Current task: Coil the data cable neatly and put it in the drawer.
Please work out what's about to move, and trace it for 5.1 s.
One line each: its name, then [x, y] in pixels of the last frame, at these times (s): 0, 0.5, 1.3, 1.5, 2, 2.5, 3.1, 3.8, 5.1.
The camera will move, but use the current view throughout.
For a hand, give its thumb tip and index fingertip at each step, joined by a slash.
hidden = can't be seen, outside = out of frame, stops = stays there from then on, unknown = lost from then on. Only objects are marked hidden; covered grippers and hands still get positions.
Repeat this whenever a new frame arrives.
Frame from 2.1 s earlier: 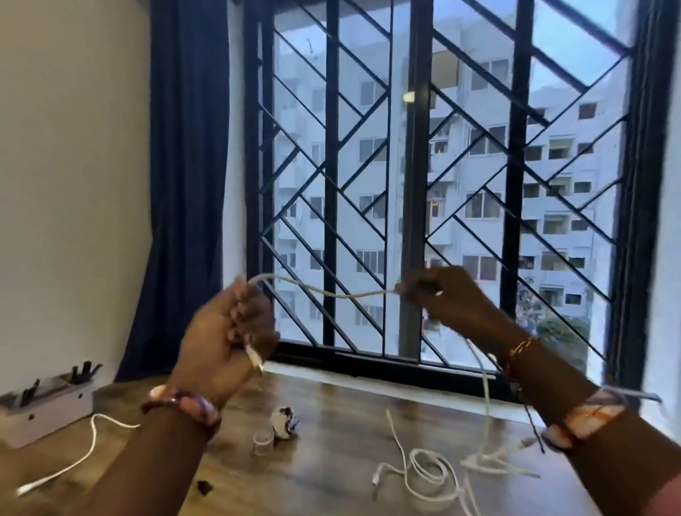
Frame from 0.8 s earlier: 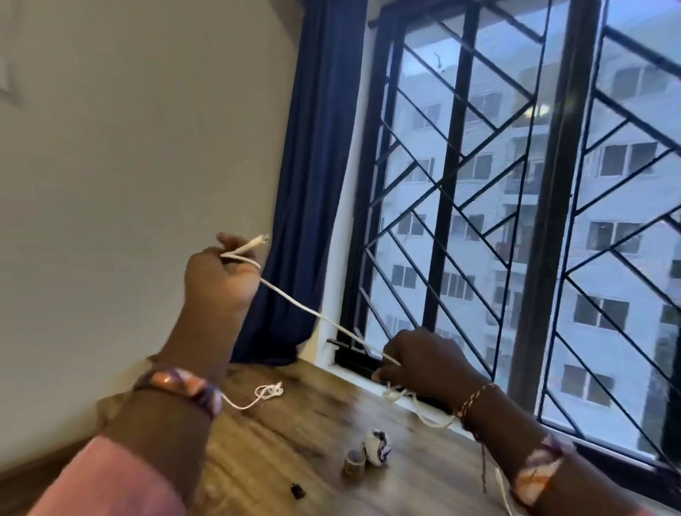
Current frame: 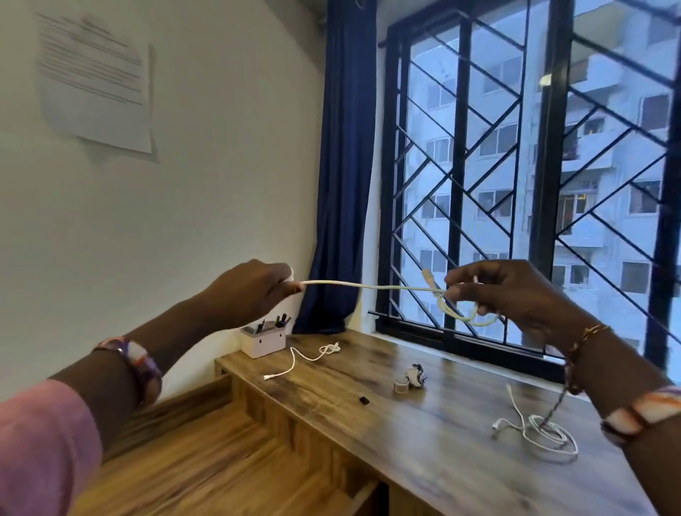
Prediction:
white data cable: [356, 285] [211, 275] outside outside [81, 235] [302, 281] [367, 238] [408, 265] [380, 313]
left hand: [302, 282]/[282, 290] [110, 251]/[73, 262] outside outside outside [286, 259]/[276, 268] [378, 240]/[376, 244] [405, 245]/[415, 247] [385, 275]/[408, 290]
right hand: [448, 297]/[448, 284] [346, 312]/[338, 324] [147, 404]/[148, 394] [130, 331]/[131, 326] [316, 277]/[304, 278] [430, 271]/[411, 268] [428, 293]/[428, 295] [417, 270]/[416, 267] [379, 268]/[380, 271]

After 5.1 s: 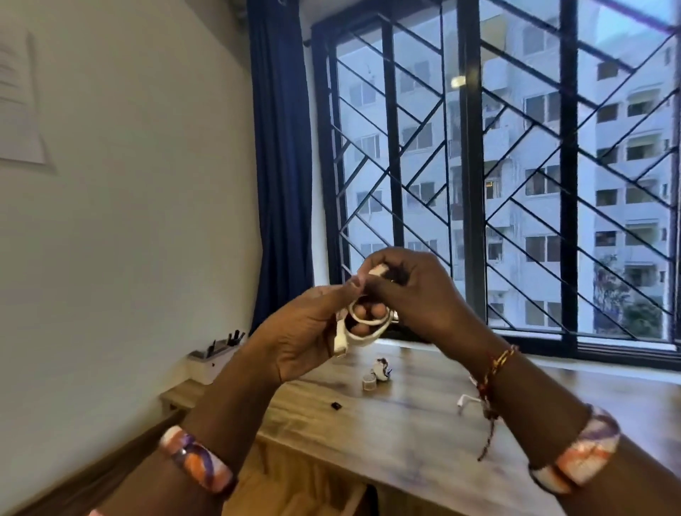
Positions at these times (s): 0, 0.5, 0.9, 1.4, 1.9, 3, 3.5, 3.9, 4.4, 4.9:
white data cable: [364, 321] outside outside outside [44, 365] [386, 333] [417, 296] [424, 284] [385, 393] outside
left hand: [366, 282]/[390, 294] [3, 346]/outside outside outside [32, 360]/[56, 367] [378, 323]/[395, 322] [421, 279]/[420, 292] [428, 280]/[426, 288] [381, 380]/[374, 382] [307, 514]/outside
right hand: [355, 274]/[356, 277] outside/[6, 328] outside outside [70, 356]/[56, 369] [397, 331]/[377, 329] [412, 278]/[405, 272] [427, 253]/[424, 266] [373, 355]/[375, 369] [372, 452]/[358, 434]

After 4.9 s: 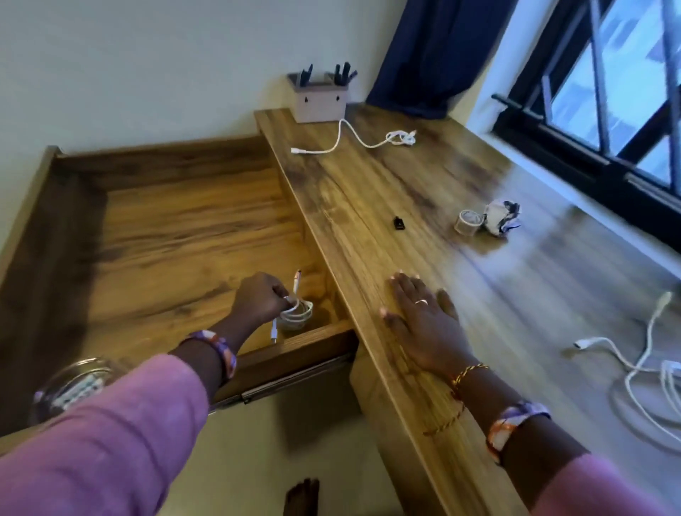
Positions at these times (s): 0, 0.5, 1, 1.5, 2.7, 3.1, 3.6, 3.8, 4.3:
white data cable: [295, 311] [310, 320] stops
white data cable: [658, 378] [658, 378] [646, 372] outside hidden hidden hidden hidden hidden
left hand: [293, 302]/[288, 301] [312, 286]/[307, 298] [567, 319]/[552, 330] outside unknown
right hand: [382, 308]/[391, 275] [383, 309]/[390, 278] [662, 375]/[675, 362] outside unknown

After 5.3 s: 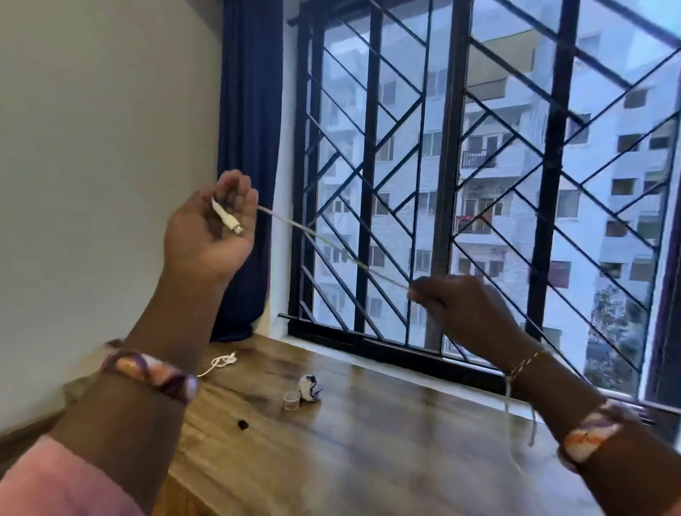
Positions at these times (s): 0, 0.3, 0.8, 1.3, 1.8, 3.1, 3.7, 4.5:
white data cable: [362, 264] [362, 246] [318, 220] [335, 227] [271, 267] hidden outside [296, 223]
left hand: [224, 184]/[230, 174] [298, 250]/[291, 254] [268, 184]/[272, 182] [309, 237]/[298, 257] [201, 196]/[223, 201] unknown
right hand: [406, 289]/[410, 290] [385, 239]/[380, 237] [327, 239]/[327, 249] [353, 215]/[350, 223] [307, 293]/[313, 303] outside [183, 256]/[149, 268] [377, 258]/[376, 259]

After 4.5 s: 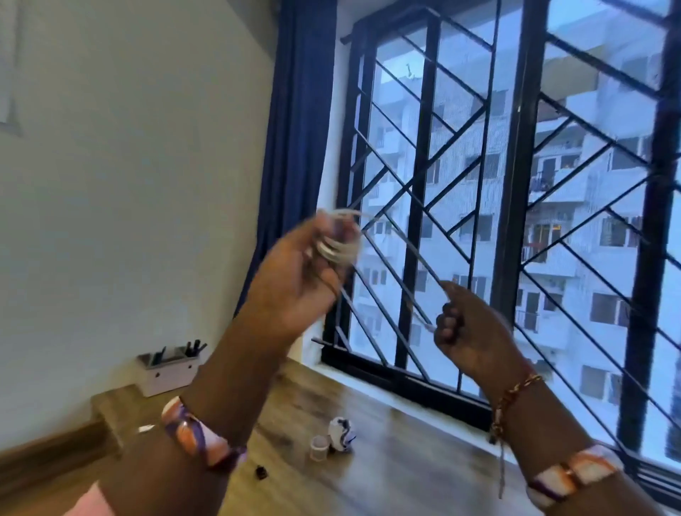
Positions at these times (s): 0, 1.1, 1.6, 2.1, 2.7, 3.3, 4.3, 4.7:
white data cable: [338, 238] [329, 308] [318, 316] [189, 341] outside outside [29, 295] [242, 322]
left hand: [332, 211]/[340, 217] [359, 271]/[337, 321] [313, 244]/[317, 302] [214, 297]/[225, 278] outside outside [43, 281]/[11, 309] [238, 304]/[211, 288]
right hand: [438, 287]/[436, 288] [368, 278]/[365, 285] [284, 362]/[272, 337] [202, 332]/[168, 322] outside outside [4, 295]/[26, 264] [242, 292]/[223, 313]

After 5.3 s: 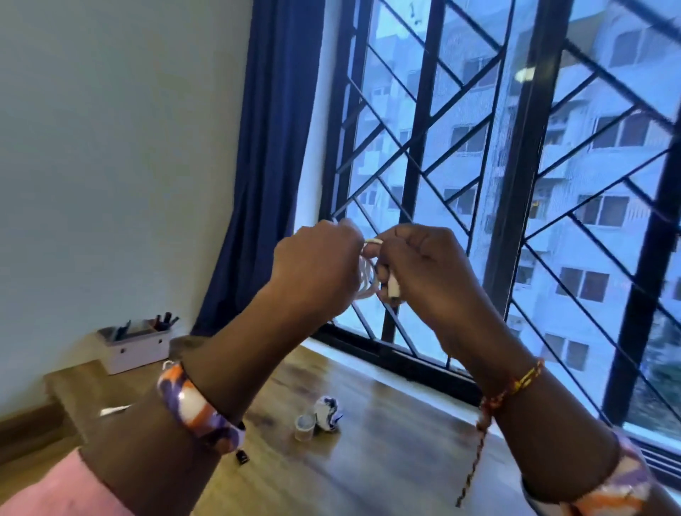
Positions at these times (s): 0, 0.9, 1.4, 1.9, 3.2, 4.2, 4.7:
white data cable: [369, 271] [373, 269] [356, 296] [306, 392] hidden outside [427, 438]
left hand: [350, 247]/[346, 238] [378, 254]/[379, 254] [353, 274]/[367, 287] [314, 366]/[348, 359] unknown
right hand: [377, 240]/[371, 266] [377, 276]/[368, 268] [361, 291]/[356, 280] [322, 357]/[345, 348] unknown

